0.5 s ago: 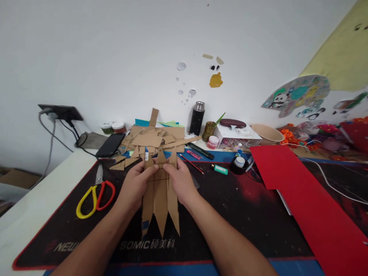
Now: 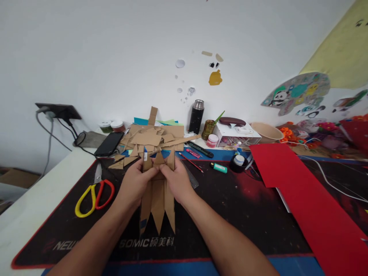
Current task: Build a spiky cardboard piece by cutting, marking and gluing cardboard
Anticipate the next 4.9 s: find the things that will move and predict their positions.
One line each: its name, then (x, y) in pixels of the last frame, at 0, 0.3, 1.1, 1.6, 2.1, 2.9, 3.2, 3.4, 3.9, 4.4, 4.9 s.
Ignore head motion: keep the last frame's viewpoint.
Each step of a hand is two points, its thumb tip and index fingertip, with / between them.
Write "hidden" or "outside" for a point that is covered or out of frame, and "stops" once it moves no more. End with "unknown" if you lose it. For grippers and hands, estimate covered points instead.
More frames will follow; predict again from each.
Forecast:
three-pronged spiky cardboard piece: (158, 192) (158, 191) (158, 191) (156, 189) (133, 149) (152, 169) (163, 182) (161, 184) stops
left hand: (164, 167)/(160, 160) (164, 166)/(160, 159) (159, 163)/(157, 159) (158, 161)/(154, 156) (121, 148)/(112, 150) (79, 138)/(89, 138) (152, 157)/(152, 150) (163, 166)/(161, 160) (161, 161)/(160, 157) (156, 162)/(157, 158) (159, 162)/(159, 157)
right hand: (158, 165)/(157, 157) (159, 164)/(157, 156) (160, 164)/(157, 157) (160, 162)/(158, 160) (158, 161)/(158, 163) (173, 149)/(170, 159) (166, 155)/(167, 166) (164, 156)/(163, 163) (161, 161)/(160, 156) (160, 162)/(157, 158) (163, 163)/(160, 157)

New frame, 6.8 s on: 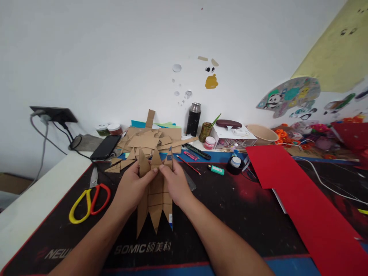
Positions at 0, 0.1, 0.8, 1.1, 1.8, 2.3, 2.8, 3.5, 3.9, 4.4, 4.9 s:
right hand: (159, 166)/(156, 160) (156, 167)/(154, 158) (158, 166)/(155, 158) (157, 167)/(155, 158) (158, 166)/(156, 160) (158, 168)/(157, 161) (158, 167)/(158, 162) (160, 165)/(160, 162) (160, 164)/(163, 164) stops

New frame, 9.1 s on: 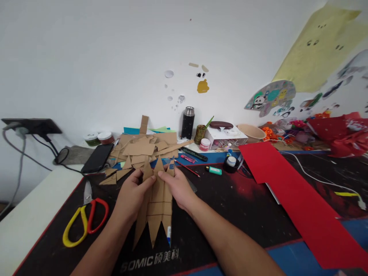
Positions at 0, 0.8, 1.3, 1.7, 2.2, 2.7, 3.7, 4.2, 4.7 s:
left hand: (160, 175)/(156, 170) (162, 177)/(160, 171) (161, 177)/(159, 171) (162, 177)/(160, 170) (156, 173)/(151, 165) (155, 173)/(150, 164) (158, 172)/(151, 167) stops
right hand: (158, 172)/(161, 170) (160, 168)/(158, 169) (159, 168)/(158, 170) (159, 169)/(157, 170) (156, 172)/(154, 170) stops

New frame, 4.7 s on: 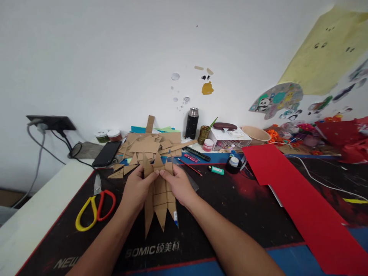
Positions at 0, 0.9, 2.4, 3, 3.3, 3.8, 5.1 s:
three-pronged spiky cardboard piece: (159, 192) (162, 170) (156, 161) (158, 164) (158, 162) (157, 175) (159, 190)
right hand: (160, 170)/(157, 165) (167, 161)/(165, 163) (162, 165)/(160, 171) (158, 170)/(158, 172) (161, 165)/(160, 170) (162, 165)/(164, 173) (170, 157)/(162, 166)

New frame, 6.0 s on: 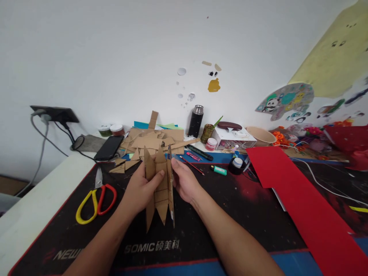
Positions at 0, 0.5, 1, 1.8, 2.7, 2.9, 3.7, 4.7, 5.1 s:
three-pronged spiky cardboard piece: (161, 186) (161, 189) (160, 189) (161, 192) (161, 192) (160, 191) (150, 177) (160, 178) (158, 177)
left hand: (167, 169)/(162, 160) (167, 170)/(163, 159) (167, 170)/(163, 160) (164, 164)/(163, 160) (172, 172)/(164, 161) (171, 170)/(163, 160) (147, 161)/(147, 156) (163, 166)/(160, 159) (161, 165)/(158, 157)
right hand: (171, 158)/(161, 162) (170, 159)/(163, 165) (169, 160)/(167, 168) (168, 158)/(165, 169) (167, 159)/(169, 172) (166, 160)/(166, 171) (160, 165)/(154, 168) (166, 165)/(172, 173) (168, 162)/(170, 173)

